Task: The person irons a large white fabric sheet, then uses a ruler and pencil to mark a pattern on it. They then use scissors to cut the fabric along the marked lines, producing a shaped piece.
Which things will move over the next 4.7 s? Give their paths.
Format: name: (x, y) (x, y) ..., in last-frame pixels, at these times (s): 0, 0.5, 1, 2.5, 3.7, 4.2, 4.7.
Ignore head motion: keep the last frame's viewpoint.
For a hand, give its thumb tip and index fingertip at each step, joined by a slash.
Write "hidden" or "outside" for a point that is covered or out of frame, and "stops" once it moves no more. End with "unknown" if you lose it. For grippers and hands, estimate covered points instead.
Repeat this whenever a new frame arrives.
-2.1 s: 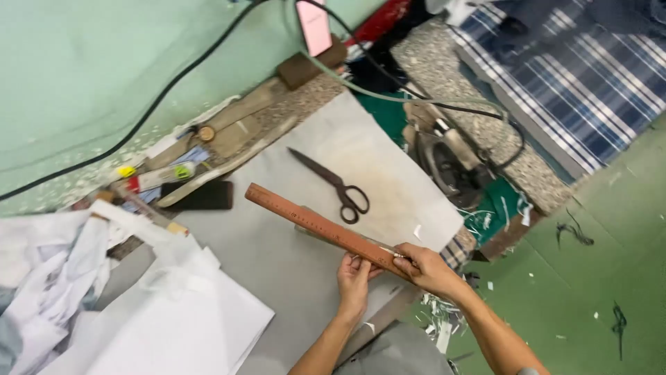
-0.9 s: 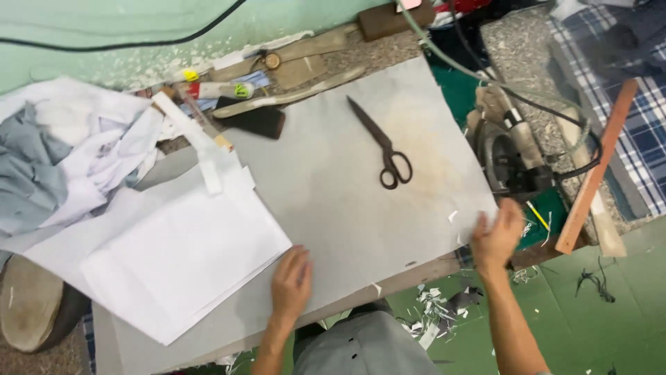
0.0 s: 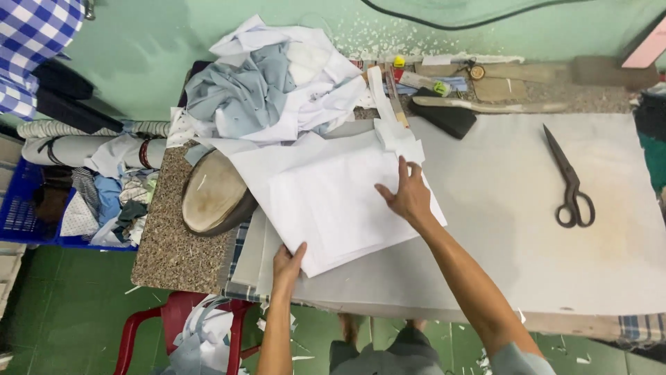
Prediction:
large white fabric sheet: (338, 203) (349, 239) (424, 144) (406, 253) (454, 177) (365, 344) (326, 229)
curved white fabric strip: (401, 146) (430, 15) hidden (432, 72) stops
left hand: (307, 242)/(295, 242) (305, 295)/(295, 287) (478, 315)/(482, 277) (238, 324)/(244, 319) outside unknown
right hand: (377, 187)/(400, 157) (413, 82)/(451, 55) (467, 266)/(472, 289) (394, 265)/(398, 211) outside/(560, 353) outside (511, 207)/(524, 199)

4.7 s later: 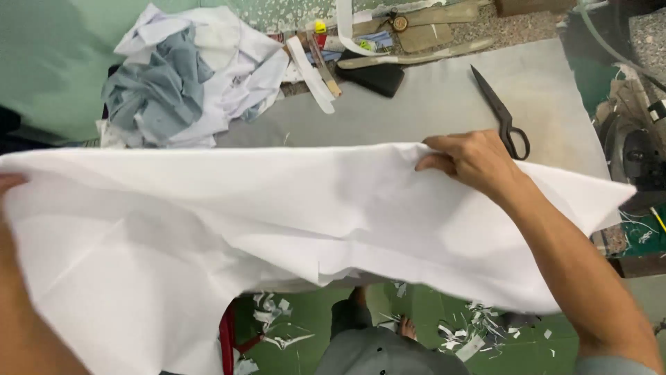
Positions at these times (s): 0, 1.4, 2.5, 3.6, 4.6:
steam iron: (637, 156) (645, 159) (355, 187) (514, 193) hidden
left hand: (6, 139)/outside (402, 221)/(389, 198) (283, 247)/(259, 233) (284, 237)/(258, 228) (374, 224)/(357, 201)
right hand: (420, 163)/(432, 152) (654, 171)/outside (336, 192)/(353, 182) (507, 183)/(526, 185) unknown

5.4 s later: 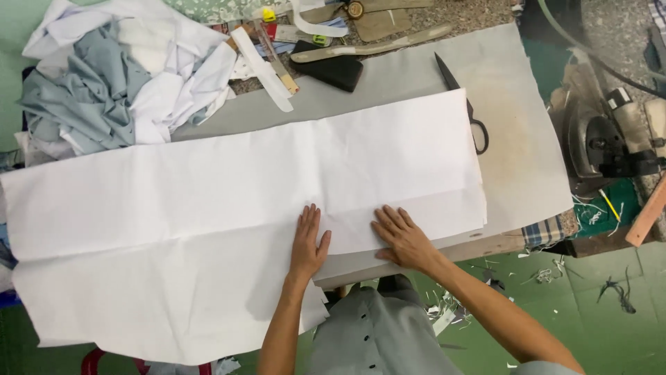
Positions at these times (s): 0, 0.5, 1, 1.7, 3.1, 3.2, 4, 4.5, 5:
tan curved collar template: outside outside outside outside (410, 225) (409, 226) (406, 223) (408, 222) (412, 222)
yellow pencil: (610, 205) (610, 205) hidden hidden (474, 213) (473, 217) (508, 216) (497, 220) (499, 218)
left hand: (330, 232)/(321, 210) (388, 240)/(378, 211) (495, 245)/(505, 215) (502, 256)/(512, 231) (416, 253)/(393, 231) (414, 252)/(393, 231) (479, 246)/(461, 220) stops
right hand: (375, 256)/(371, 222) (573, 216)/(579, 203) (633, 215)/(635, 205) outside (459, 237)/(458, 215) (459, 237)/(460, 215) (502, 214)/(495, 213) (491, 220)/(492, 220) (495, 219)/(496, 219)

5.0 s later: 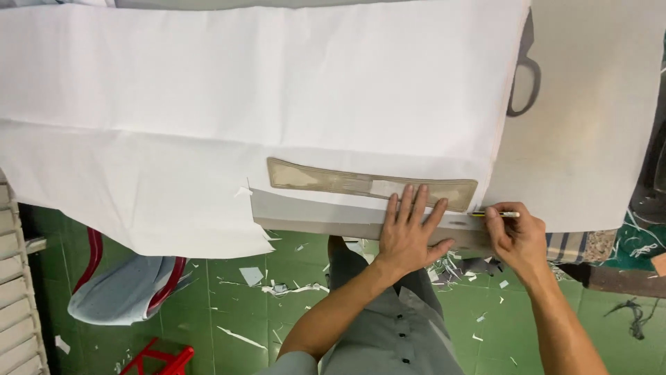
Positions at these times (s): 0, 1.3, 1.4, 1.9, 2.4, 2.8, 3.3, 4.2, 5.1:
orange-brown wooden ruler: outside outside outside outside outside outside outside (184, 183) (162, 167)
yellow pencil: (494, 214) (519, 137) (492, 148) (406, 178) (408, 218) (535, 251) outside (320, 259) (298, 185)
left hand: (455, 241)/(445, 199) (454, 235)/(447, 199) (453, 234)/(446, 200) (450, 229)/(442, 202) (395, 188)/(443, 196) (393, 176)/(445, 195) (399, 172)/(450, 194) (243, 235)/(251, 208) (209, 177)/(217, 167)
right hand: (488, 214)/(491, 214) (505, 139)/(509, 137) (479, 146)/(481, 142) (407, 177)/(405, 174) (403, 219)/(400, 212) (335, 203)/(339, 219) outside (311, 253)/(312, 239) (286, 173)/(302, 161)

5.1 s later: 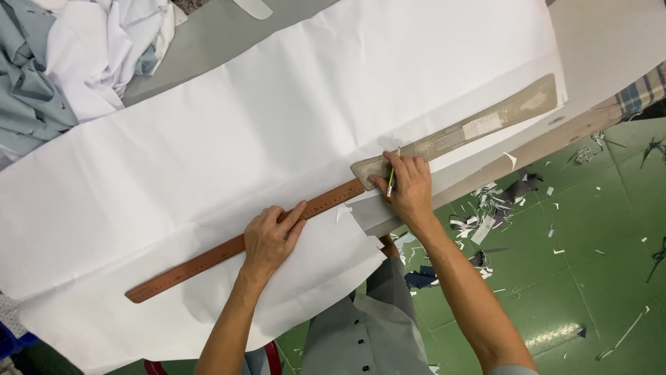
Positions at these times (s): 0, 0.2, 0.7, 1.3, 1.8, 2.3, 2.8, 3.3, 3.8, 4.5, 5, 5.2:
orange-brown wooden ruler: (248, 241) (247, 241) (247, 241) (248, 242) (232, 235) (210, 224) stops
tan curved collar template: (456, 134) (455, 134) (455, 136) (455, 137) (455, 137) (450, 140) (434, 148) (433, 151) (426, 155) (422, 158) (431, 148) (431, 148)
yellow pencil: (392, 177) (391, 175) (392, 182) (364, 213) (363, 210) (492, 80) (481, 86) (479, 86) (534, 71) (493, 120) (454, 116) (331, 173)
left hand: (302, 221)/(305, 207) (303, 220)/(306, 206) (304, 221)/(305, 206) (303, 221)/(307, 207) (283, 208)/(287, 193) (432, 189)/(409, 172) (429, 186)/(388, 173) (428, 186)/(383, 175) (416, 177)/(385, 175) (413, 162)/(366, 172) (413, 165)/(363, 176) (411, 168)/(360, 179)
right hand: (371, 175)/(386, 153) (371, 175)/(386, 151) (379, 175)/(388, 153) (354, 216)/(354, 209) (355, 213)/(356, 210) (472, 123)/(478, 82) (459, 136)/(470, 88) (455, 137)/(469, 87) (517, 77)/(503, 78) (497, 127)/(482, 116) (456, 123)/(463, 119) (345, 177)/(345, 172)

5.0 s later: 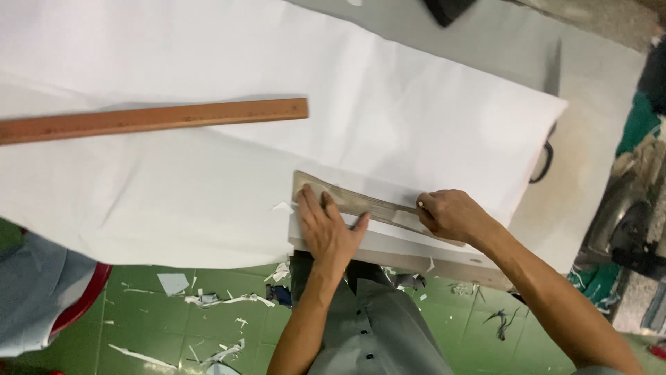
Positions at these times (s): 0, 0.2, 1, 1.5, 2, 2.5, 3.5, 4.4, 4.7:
orange-brown wooden ruler: (151, 119) (151, 119) (151, 119) (151, 119) (151, 119) (151, 119) (173, 117) (325, 278) (301, 264)
tan curved collar template: (377, 209) (377, 209) (377, 209) (377, 209) (377, 209) (375, 117) outside stops
yellow pencil: (421, 204) (302, 170) (315, 116) (319, 219) (387, 232) (400, 230) (453, 249) (434, 263) (426, 236)
left hand: (366, 215)/(325, 193) (364, 216)/(321, 194) (359, 213)/(319, 193) (321, 194)/(353, 204) (326, 196)/(349, 201) (294, 103)/(299, 101) (188, 126)/(186, 119) (339, 272)/(340, 270) (311, 261)/(312, 256)
right hand: (418, 210)/(425, 212) (311, 183)/(314, 179) (313, 127)/(309, 120) (314, 221)/(313, 214) (377, 230)/(379, 224) (396, 228)/(396, 218) (445, 249)/(446, 241) (433, 267)/(432, 256) (422, 237)/(421, 228)

